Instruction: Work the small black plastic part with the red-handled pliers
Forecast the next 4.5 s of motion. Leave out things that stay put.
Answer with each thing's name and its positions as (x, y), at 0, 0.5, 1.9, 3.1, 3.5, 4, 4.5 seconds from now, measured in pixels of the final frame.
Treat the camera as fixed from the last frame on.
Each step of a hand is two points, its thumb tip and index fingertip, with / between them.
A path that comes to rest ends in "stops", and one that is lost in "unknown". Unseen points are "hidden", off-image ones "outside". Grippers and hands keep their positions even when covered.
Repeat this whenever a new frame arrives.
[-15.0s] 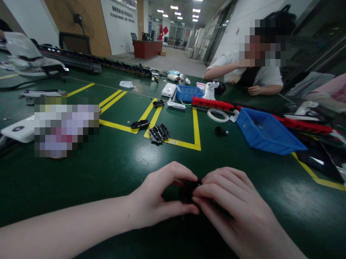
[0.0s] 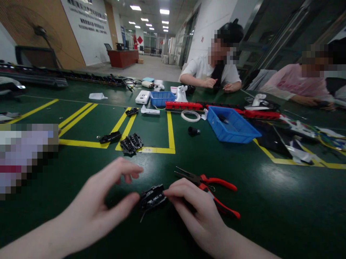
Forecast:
small black plastic part: (153, 198) (157, 204) (153, 212) (150, 213) (150, 212) (147, 203) (150, 202)
left hand: (132, 201)/(138, 178) (149, 214)/(156, 205) (154, 236)/(156, 199) (158, 242)/(155, 201) (157, 238)/(155, 201) (156, 220)/(153, 192) (146, 208)/(154, 185)
right hand: (176, 196)/(164, 196) (171, 195)/(161, 197) (169, 209)/(159, 218) (166, 213)/(158, 221) (166, 212)/(158, 218) (166, 205)/(152, 202) (195, 195)/(197, 170)

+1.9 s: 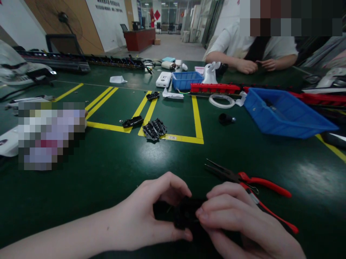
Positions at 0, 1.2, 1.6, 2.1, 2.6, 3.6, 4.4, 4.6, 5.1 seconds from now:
small black plastic part: (189, 214) (184, 213) (184, 213) (179, 200) (180, 199) (199, 179) (197, 179) (196, 181) (196, 186)
red-handled pliers: (244, 183) (244, 183) (244, 183) (244, 183) (240, 184) (242, 186) (243, 189) (244, 190) (241, 196)
left hand: (191, 243)/(189, 198) (196, 251)/(188, 200) (195, 246)/(188, 199) (191, 223)/(184, 189) (176, 205)/(185, 180) (198, 189)/(199, 180) (200, 197)/(203, 184) (201, 201)/(204, 186) (199, 205)/(204, 188)
right hand: (211, 215)/(202, 227) (207, 219)/(198, 229) (206, 218)/(196, 224) (203, 207)/(186, 201) (234, 198)/(237, 168) (249, 202)/(244, 176) (244, 200)/(246, 176) (245, 201)/(246, 177) (242, 206)/(241, 180)

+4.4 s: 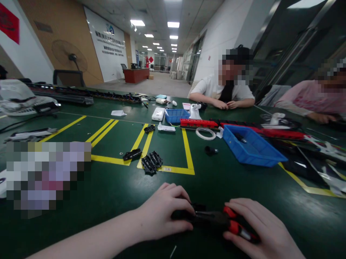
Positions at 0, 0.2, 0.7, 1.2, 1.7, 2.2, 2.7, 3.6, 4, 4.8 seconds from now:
small black plastic part: (189, 212) (188, 214) (188, 220) stops
red-handled pliers: (227, 219) (228, 220) (226, 228) stops
left hand: (191, 231)/(193, 217) (192, 235)/(194, 219) (191, 239)/(194, 222) stops
right hand: (227, 230)/(226, 206) (227, 231)/(226, 207) (226, 237)/(223, 211) (226, 236)/(223, 211) (225, 236)/(221, 213) (226, 235)/(222, 211) (225, 237)/(221, 216) stops

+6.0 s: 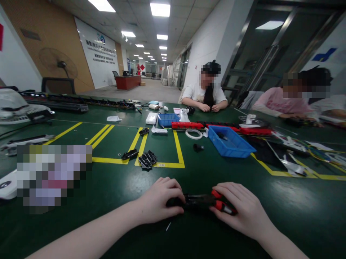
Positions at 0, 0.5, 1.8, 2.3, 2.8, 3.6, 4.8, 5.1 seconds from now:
red-handled pliers: (216, 201) (214, 196) (211, 189) (211, 193) (209, 201) stops
left hand: (183, 212)/(185, 203) (182, 212)/(185, 203) (179, 203)/(181, 195) (181, 210)/(183, 201) stops
right hand: (214, 205)/(212, 190) (213, 200)/(211, 186) (209, 197)/(215, 186) (211, 200)/(212, 184) (210, 207)/(209, 190) (211, 211)/(208, 192) stops

